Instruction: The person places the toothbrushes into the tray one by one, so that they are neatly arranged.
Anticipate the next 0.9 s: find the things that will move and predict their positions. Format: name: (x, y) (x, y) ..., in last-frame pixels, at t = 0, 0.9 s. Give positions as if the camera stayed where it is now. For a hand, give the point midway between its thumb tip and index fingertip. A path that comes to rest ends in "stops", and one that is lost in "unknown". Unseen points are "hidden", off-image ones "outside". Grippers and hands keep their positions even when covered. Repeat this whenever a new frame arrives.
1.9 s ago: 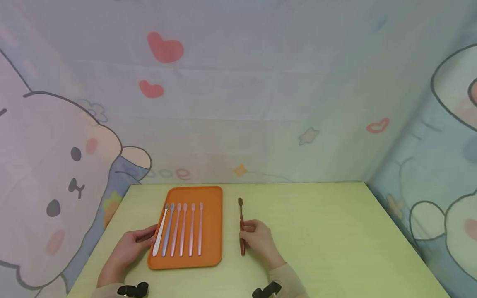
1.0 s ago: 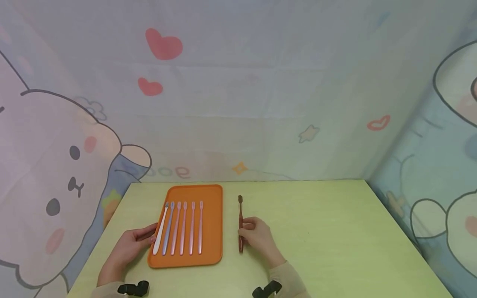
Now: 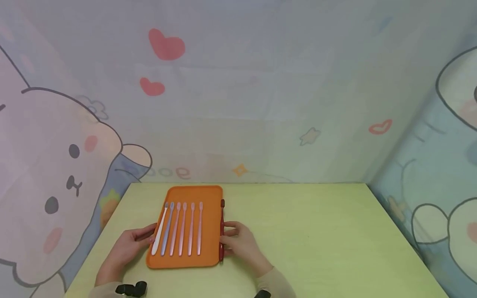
dark red toothbrush: (222, 231) (210, 230)
right hand: (221, 226) (210, 224)

